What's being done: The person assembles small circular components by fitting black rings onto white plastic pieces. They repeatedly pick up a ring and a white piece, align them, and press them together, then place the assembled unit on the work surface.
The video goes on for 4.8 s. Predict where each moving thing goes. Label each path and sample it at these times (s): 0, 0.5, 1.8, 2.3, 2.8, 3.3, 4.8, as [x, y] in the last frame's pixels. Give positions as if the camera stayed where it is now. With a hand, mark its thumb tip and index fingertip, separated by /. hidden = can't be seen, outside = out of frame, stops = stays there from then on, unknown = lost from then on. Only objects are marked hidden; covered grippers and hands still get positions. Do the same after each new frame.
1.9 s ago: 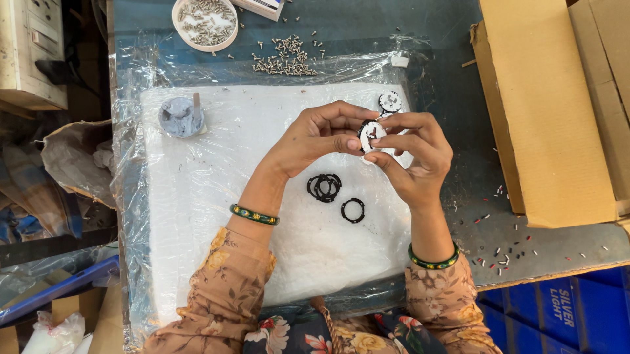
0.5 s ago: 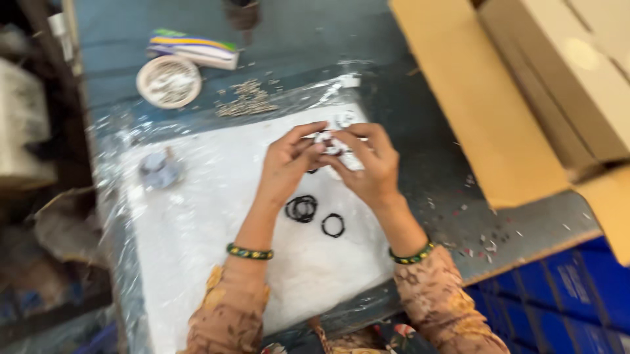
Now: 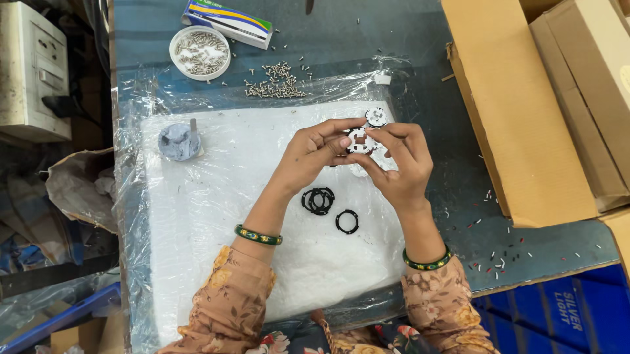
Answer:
right hand: [348, 153]/[368, 129] [350, 156]/[370, 130] [347, 154]/[362, 131] [351, 150]/[368, 128] [360, 141]/[366, 137] [370, 135]/[374, 132] [371, 136]/[370, 136]

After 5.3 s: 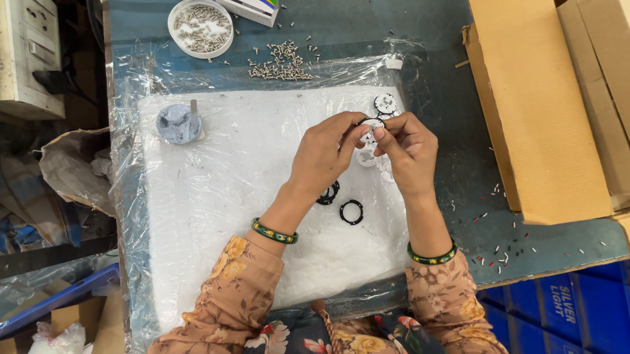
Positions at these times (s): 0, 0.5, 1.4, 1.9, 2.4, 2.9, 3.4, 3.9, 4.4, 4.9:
left hand: [365, 128]/[365, 122] [360, 120]/[363, 118] [364, 128]/[364, 109] [366, 131]/[366, 116] [358, 127]/[370, 120] [356, 125]/[372, 122] [362, 126]/[372, 112] [370, 131]/[373, 111] [368, 137]/[367, 131] [369, 133]/[365, 115]
right hand: [377, 129]/[380, 131] [381, 131]/[377, 122] [382, 126]/[386, 113] [373, 130]/[381, 118] [372, 142]/[384, 108] [368, 146]/[382, 111] [389, 131]/[383, 111] [388, 121]/[385, 113] [382, 125]/[385, 127] [385, 122]/[383, 119]

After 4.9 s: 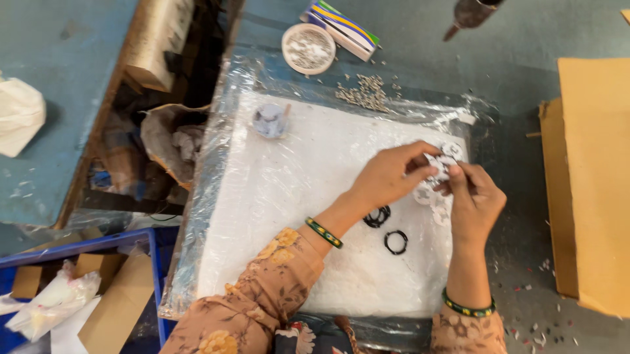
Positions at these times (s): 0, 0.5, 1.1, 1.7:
left hand: [436, 172]/[436, 156] [431, 166]/[432, 152] [433, 164]/[437, 153] [430, 160]/[435, 151]
right hand: [451, 167]/[449, 165] [435, 173]/[441, 159] [449, 168]/[442, 162] [452, 171]/[457, 153]

